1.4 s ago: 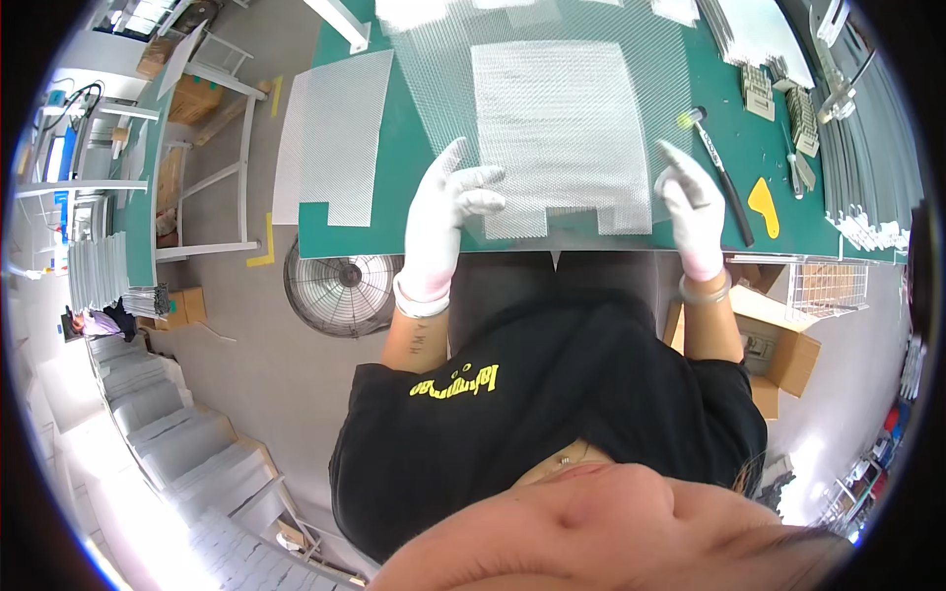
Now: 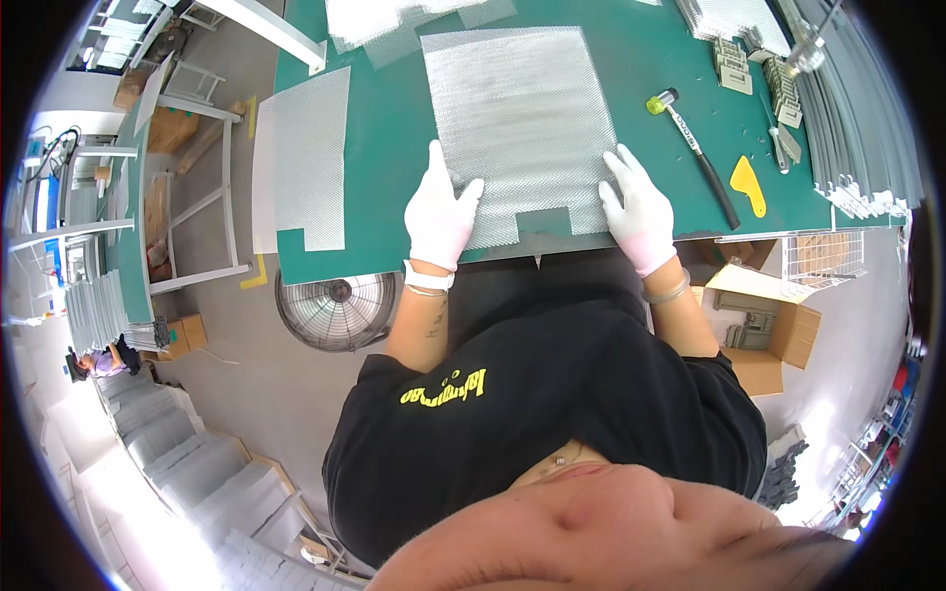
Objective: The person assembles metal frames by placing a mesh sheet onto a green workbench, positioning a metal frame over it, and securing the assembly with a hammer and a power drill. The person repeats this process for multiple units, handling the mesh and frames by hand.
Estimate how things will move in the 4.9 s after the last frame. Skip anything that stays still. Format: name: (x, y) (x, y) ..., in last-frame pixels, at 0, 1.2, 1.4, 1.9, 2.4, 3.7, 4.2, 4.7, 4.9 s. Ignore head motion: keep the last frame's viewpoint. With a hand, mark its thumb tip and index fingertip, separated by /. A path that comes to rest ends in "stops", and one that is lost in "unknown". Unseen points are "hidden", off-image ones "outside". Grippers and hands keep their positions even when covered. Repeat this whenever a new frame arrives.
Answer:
stack of notched silver mesh sheets: (523, 136) (523, 136) (523, 136) (523, 136) (523, 136) (525, 138) (530, 155) (533, 165) (533, 165)
single silver mesh sheet: hidden outside outside outside (603, 53) (524, 134) hidden hidden hidden
grey-beige plastic latch: hidden hidden hidden hidden hidden hidden (728, 56) (727, 61) (576, 297)
left hand: (481, 186)/(434, 146) (474, 191)/(434, 141) (516, 207)/(516, 168) (539, 230)/(546, 191) (522, 171)/(528, 116) (496, 198)/(458, 153) (497, 222)/(482, 167) (528, 310)/(535, 306) (482, 279)/(487, 265)
right hand: (607, 184)/(611, 157) outside (742, 7)/(767, 4) outside (622, 148)/(675, 88) (601, 185)/(613, 150) (723, 78)/(725, 52) (726, 79)/(736, 63) (594, 304)/(584, 282)

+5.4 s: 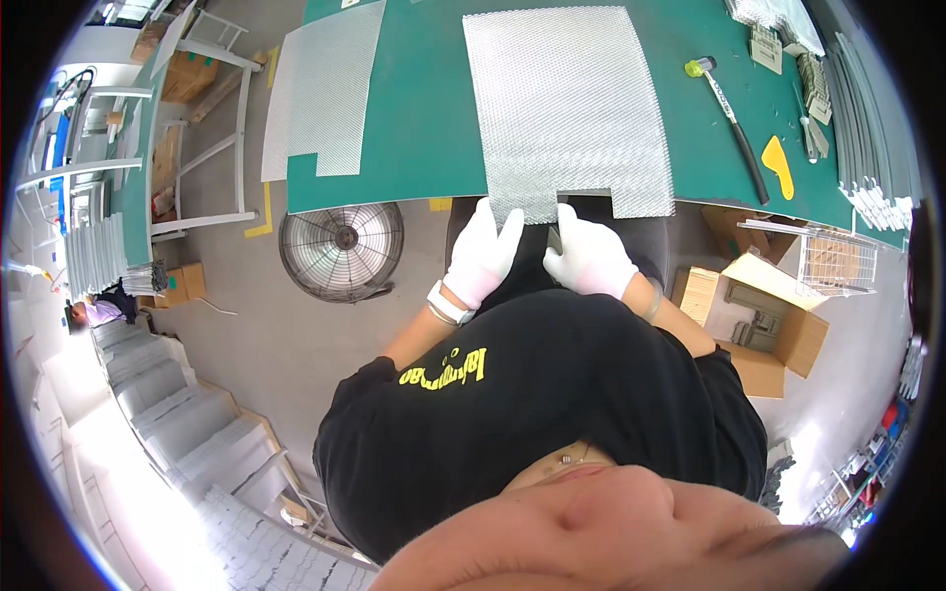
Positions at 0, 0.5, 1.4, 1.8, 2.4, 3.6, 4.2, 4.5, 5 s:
stack of notched silver mesh sheets: (568, 108) (567, 109) (568, 110) (567, 111) (566, 110) (567, 108) (586, 148) (594, 154) (593, 116)
grey-beige plastic latch: (562, 239) (591, 235) (582, 226) (584, 230) (577, 232) (574, 221) (638, 239) (638, 249) (604, 206)
left hand: (518, 215)/(504, 202) (541, 216)/(553, 218) (543, 215)/(554, 219) (543, 217)/(553, 219) (538, 212)/(553, 219) (592, 182)/(600, 132) (636, 219)/(650, 167) (636, 231)/(650, 181) (606, 176)/(639, 151)
right hand: (553, 249)/(560, 206) (601, 236)/(585, 227) (594, 225)/(579, 227) (591, 228)/(587, 231) (586, 229)/(581, 230) (588, 215)/(560, 222) (647, 220)/(634, 221) (644, 234)/(637, 229) (610, 239)/(594, 234)

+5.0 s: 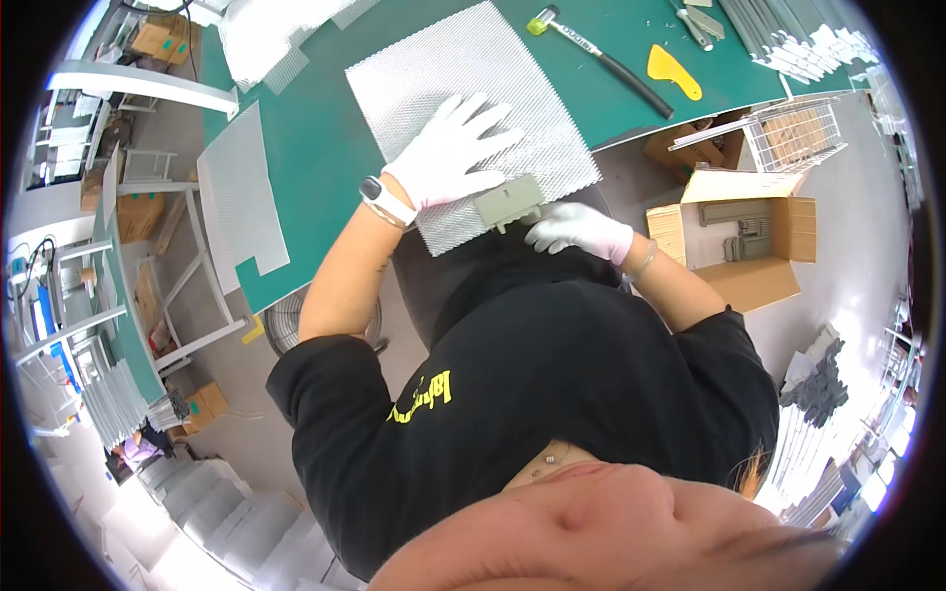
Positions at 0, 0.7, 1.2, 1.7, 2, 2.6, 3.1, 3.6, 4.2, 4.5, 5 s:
stack of notched silver mesh sheets: (467, 121) (452, 97) (452, 97) (452, 97) (452, 97) (452, 97) (438, 61) (435, 54) (439, 50) (434, 55) (448, 62)
grey-beige plastic latch: (508, 199) (463, 178) (463, 178) (463, 178) (463, 178) (463, 178) (452, 114) (449, 110) (454, 108) (450, 111) (471, 123)
bendable aluminium frame strip: (754, 121) (766, 128) (697, 168) (516, 285) (519, 341) (583, 247) (608, 229) (609, 244) (608, 247) (607, 249) (612, 224)
left hand: (497, 171)/(518, 132) (532, 264)/(554, 236) (569, 210)/(570, 176) (213, 338)/(225, 299) (301, 211)/(340, 179) (526, 184)/(551, 172) (534, 85)/(548, 73) (546, 98)/(547, 81) (548, 92)/(544, 80) (534, 89)/(543, 78) (545, 123)/(557, 109)
right hand: (537, 226)/(525, 227) (702, 149)/(695, 150) (604, 195)/(581, 186) (824, 163)/(814, 149) (786, 55)/(769, 66) (547, 135)/(533, 111) (579, 134)/(562, 103) (579, 149)/(570, 116) (576, 150)/(571, 117) (570, 153)/(567, 119) (537, 76)/(542, 85)

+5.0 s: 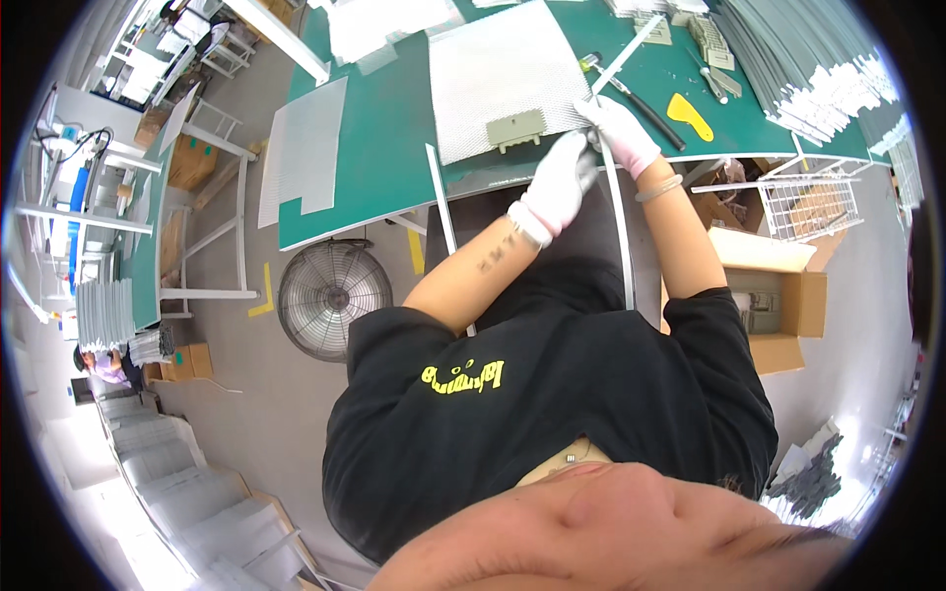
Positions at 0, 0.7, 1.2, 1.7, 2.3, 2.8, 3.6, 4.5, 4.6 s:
stack of notched silver mesh sheets: (507, 80) (508, 48) (420, 37) outside outside outside outside outside outside
grey-beige plastic latch: (516, 129) (526, 111) (456, 154) (407, 23) (467, 36) (467, 44) (457, 44) (466, 46) (469, 46)
bendable aluminium frame strip: (621, 229) (628, 223) (499, 297) (459, 147) (474, 130) (475, 131) (476, 132) (464, 127) (465, 129)
left hand: (576, 141)/(588, 135) (436, 124)/(436, 99) (339, 194)/(328, 163) (277, 91)/(272, 83) (347, 73)/(340, 59) (371, 83)/(362, 89) (155, 419)/(161, 420) (337, 63)/(330, 53) (349, 66)/(342, 60)
right hand: (575, 104)/(579, 114) (606, 101)/(598, 99) (564, 115)/(552, 88) outside (582, 30)/(609, 50) (577, 31)/(606, 57) (578, 19)/(576, 24) (593, 26)/(609, 52) (594, 27)/(610, 51)

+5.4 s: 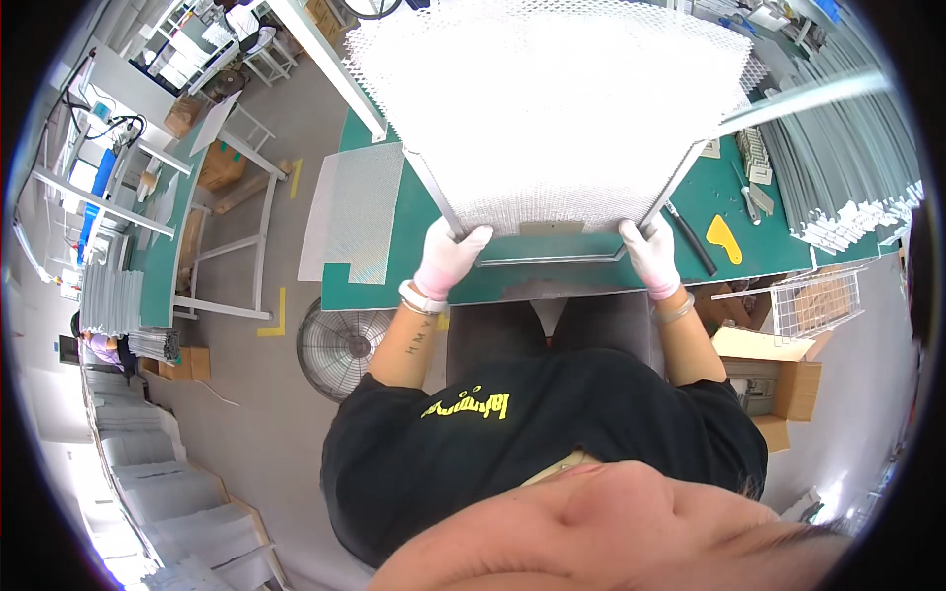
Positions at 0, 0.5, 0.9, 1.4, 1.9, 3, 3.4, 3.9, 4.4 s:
stack of notched silver mesh sheets: (550, 118) (552, 157) (553, 192) (562, 305) (565, 345) (563, 218) (565, 300) (564, 327) (564, 320)
grey-beige plastic latch: (551, 228) (552, 240) (547, 254) (542, 240) (550, 256) (548, 239) (547, 231) (546, 248) (546, 248)
bendable aluminium frame strip: (550, 260) (546, 254) (546, 257) (539, 237) (550, 246) (558, 214) (545, 225) (545, 239) (545, 242)
left hand: (481, 225)/(478, 198) (447, 198)/(440, 201) (463, 221)/(459, 192) (434, 361)/(471, 340) (497, 280)/(498, 271) (458, 247)/(450, 224) (474, 371)/(458, 358) (499, 298)/(519, 272) (494, 270)/(490, 246)
right hand: (625, 213)/(625, 188) (672, 182)/(684, 200) (651, 194)/(650, 185) (705, 340)/(689, 303) (692, 398)/(699, 374) (695, 214)/(670, 199) (699, 344)/(705, 314) (711, 371)/(690, 329) (712, 313)/(698, 299)

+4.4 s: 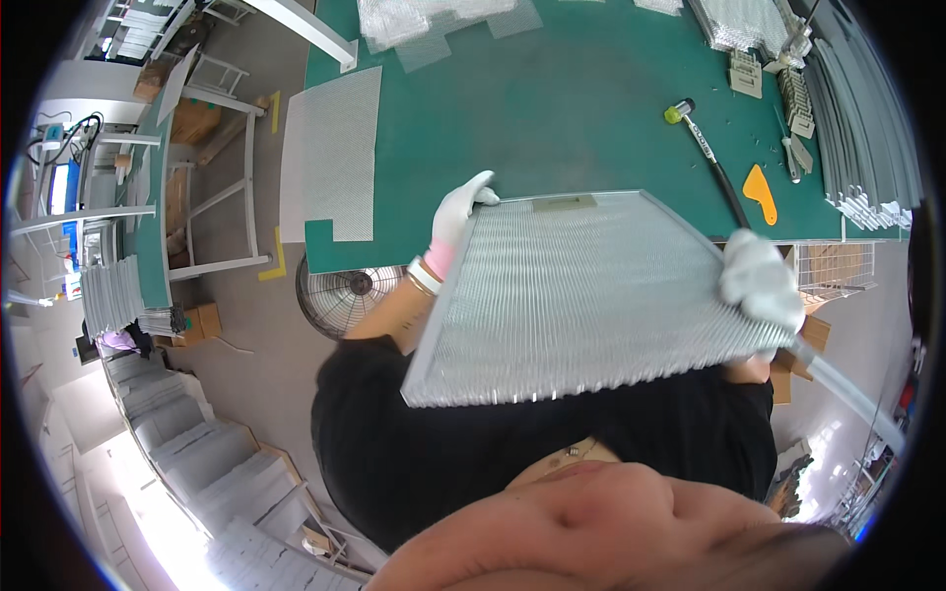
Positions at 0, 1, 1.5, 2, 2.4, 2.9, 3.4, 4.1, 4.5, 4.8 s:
stack of notched silver mesh sheets: (582, 291) (578, 146) (584, 166) (570, 162) (564, 170) (549, 164) (539, 149) (485, 97) (488, 105) (504, 84)
grey-beige plastic latch: (563, 202) hidden hidden (567, 225) (560, 234) (539, 240) (532, 234) (433, 143) (388, 106) (392, 88)
bendable aluminium frame strip: (562, 195) (556, 202) (564, 214) (567, 229) (560, 238) (536, 244) (529, 240) (508, 18) (435, 64) (472, 35)
mallet with yellow tip and black handle: (711, 160) (711, 160) (711, 160) (711, 160) (711, 160) (711, 160) (711, 160) (710, 158) (739, 166) (904, 186)
left hand: (499, 209)/(492, 180) (443, 143)/(438, 104) (422, 152)/(433, 142) (432, 146)/(430, 127) (453, 121)/(421, 76) (448, 101)/(356, 83) (410, 92)/(373, 62) (361, 77)/(358, 11) (643, 139)/(683, 110) (687, 116)/(683, 33)
right hand: (757, 350)/(740, 309) (771, 135)/(754, 115) (758, 148)/(843, 125) (753, 133)/(734, 97) (690, 136)/(642, 89) (628, 104)/(550, 53) (618, 100)/(522, 57) (713, 170)/(723, 139) (749, 211)/(750, 166) (866, 237)/(881, 168)

